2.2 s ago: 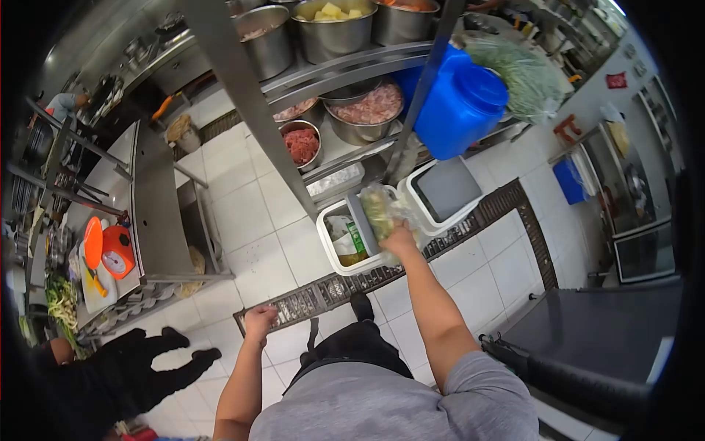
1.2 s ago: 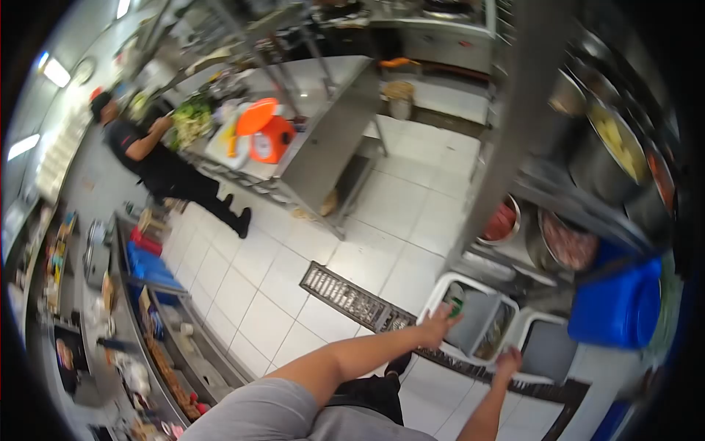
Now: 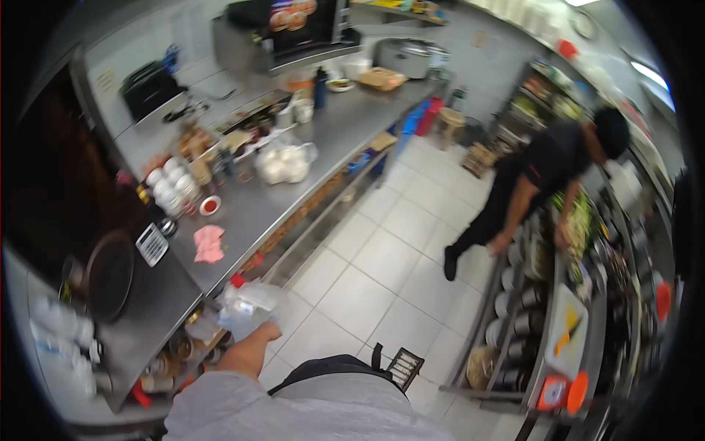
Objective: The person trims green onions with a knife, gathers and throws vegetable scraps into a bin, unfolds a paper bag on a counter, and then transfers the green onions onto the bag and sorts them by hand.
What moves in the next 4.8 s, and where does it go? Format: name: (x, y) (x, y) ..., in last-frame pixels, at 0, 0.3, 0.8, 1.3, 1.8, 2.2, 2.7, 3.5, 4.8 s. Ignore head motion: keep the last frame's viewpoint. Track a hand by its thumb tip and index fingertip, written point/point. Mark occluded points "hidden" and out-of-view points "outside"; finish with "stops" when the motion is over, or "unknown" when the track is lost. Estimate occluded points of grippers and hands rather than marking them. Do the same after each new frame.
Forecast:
pink cloth: (208, 244) (208, 244) (291, 215) (343, 175) (298, 135) (289, 141) (289, 141) (289, 141) hidden
brown paper bag: hidden hidden hidden hidden hidden (382, 148) (382, 148) (387, 142) (474, 124)
left hand: (279, 336)/(277, 334) (279, 268)/(278, 255) (290, 209)/(298, 208) (349, 177)/(358, 161) (329, 113)/(321, 104) (407, 146)/(402, 142) (387, 148)/(382, 149) (378, 136)/(373, 137) (473, 112)/(477, 115)
right hand: (411, 436)/(413, 433) (452, 364)/(452, 364) (345, 211)/(347, 203) (337, 151)/(334, 147) (424, 166)/(425, 168) (429, 157)/(430, 158) (442, 188)/(445, 196) (456, 190)/(457, 192) (482, 114)/(495, 115)

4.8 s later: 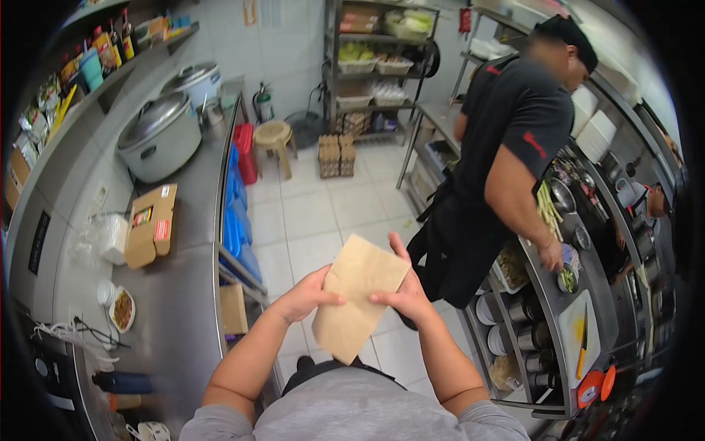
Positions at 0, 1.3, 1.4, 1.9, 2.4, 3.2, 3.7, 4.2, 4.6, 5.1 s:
brown paper bag: (358, 295) (375, 309) (374, 312) (370, 325) (386, 317) (407, 299) outside outside hidden hidden
left hand: (346, 298)/(350, 269) (359, 283)/(355, 284) (361, 283)/(356, 286) (359, 279)/(356, 288) (393, 264)/(386, 274) (459, 299)/(461, 297) outside unknown
right hand: (370, 293)/(392, 239) (358, 289)/(368, 283) (356, 293)/(370, 290) (350, 298)/(360, 297) (388, 309)/(392, 305) (471, 318)/(494, 286) outside unknown

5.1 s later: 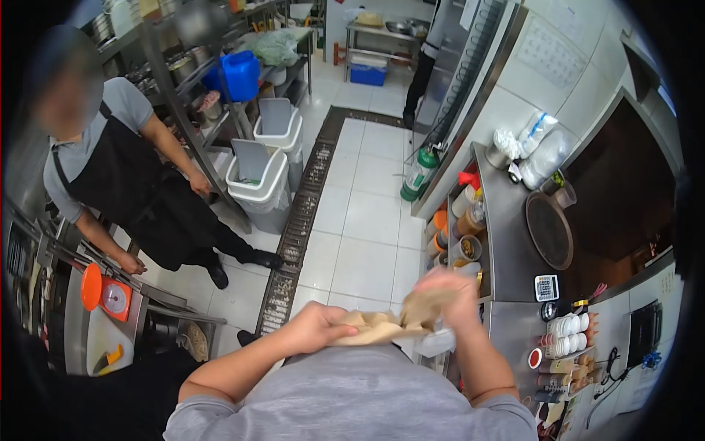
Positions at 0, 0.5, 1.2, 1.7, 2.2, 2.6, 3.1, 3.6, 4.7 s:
brown paper bag: (372, 329) (321, 199) (298, 213) (345, 351) outside outside outside outside outside
torn strip of brown paper: (427, 302) (398, 140) (264, 127) hidden hidden hidden hidden hidden hidden
left hand: (357, 334)/(357, 327) (312, 213)/(309, 214) (307, 226)/(301, 231) unknown
right hand: (424, 294)/(417, 290) (404, 126)/(404, 121) (270, 137)/(273, 132) unknown

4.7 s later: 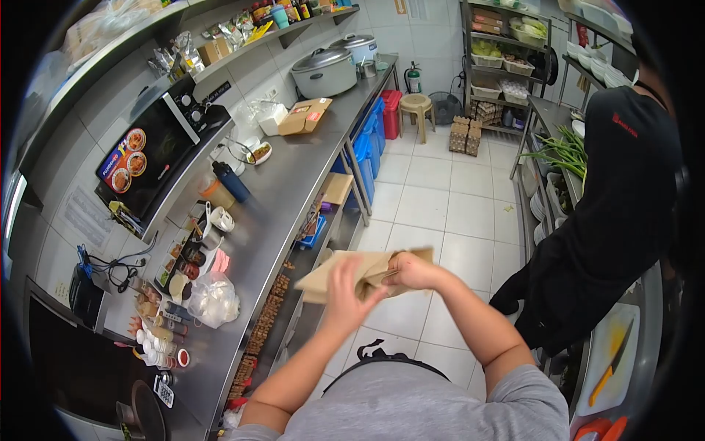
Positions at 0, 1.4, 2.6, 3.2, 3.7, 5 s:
brown paper bag: (363, 276) (367, 278) (343, 141) (323, 145) (307, 148) (292, 156)
cardboard box with cartoon sticker: (304, 116) (304, 116) (304, 116) (304, 116) (304, 116) (335, 115)
left hand: (380, 287)/(368, 269) (343, 222)/(346, 226) (330, 102)/(327, 101) (308, 110)/(306, 109) (261, 123)/(261, 125) (330, 109)/(322, 103)
right hand: (384, 276)/(380, 270) (358, 242)/(361, 235) (332, 122)/(332, 112) (315, 133)/(317, 136) (334, 140)/(332, 143) (352, 110)/(352, 111)

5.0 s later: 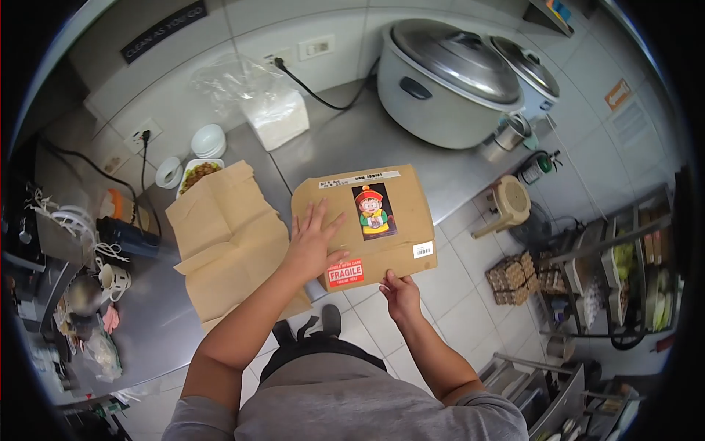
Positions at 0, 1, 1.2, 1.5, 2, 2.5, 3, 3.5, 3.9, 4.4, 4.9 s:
cardboard box with cartoon sticker: (363, 226) (376, 233) (377, 232) (390, 225) outside hidden hidden hidden hidden hidden hidden
right hand: (391, 270)/(389, 268) (399, 273)/(403, 277) (398, 267)/(401, 273) (415, 257)/(419, 260) unknown

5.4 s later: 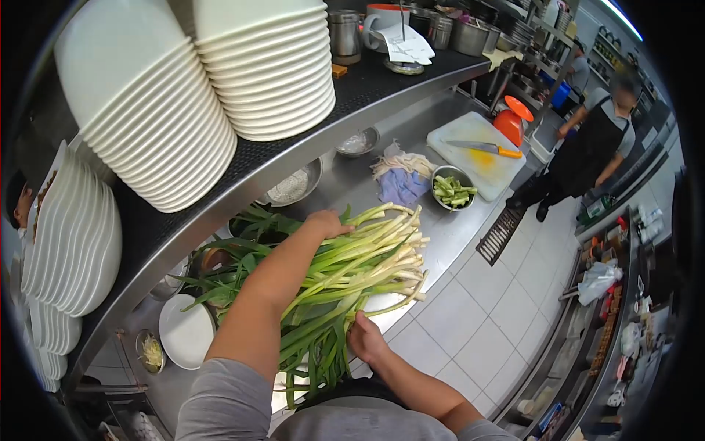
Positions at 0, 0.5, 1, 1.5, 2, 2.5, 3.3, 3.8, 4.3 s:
bunch of green onions: (336, 270) (330, 272) (310, 276) (337, 286) (342, 297) (341, 294) (347, 295) (363, 327) (379, 374)
left hand: (354, 229)/(332, 222) (359, 239)/(342, 240) (365, 233)/(347, 231) (371, 244)/(355, 250) (362, 247)/(337, 255) (385, 251)/(347, 232) (381, 258)/(352, 241) (416, 319)/(391, 282) (444, 387)/(425, 328)
right hand: (360, 310)/(343, 304) (356, 297)/(341, 287) (363, 286)/(345, 280) (368, 296)/(351, 292) (381, 298)/(368, 293) (368, 278)/(369, 281) (381, 275)/(362, 274) (404, 333)/(388, 326) (427, 376)/(407, 365)

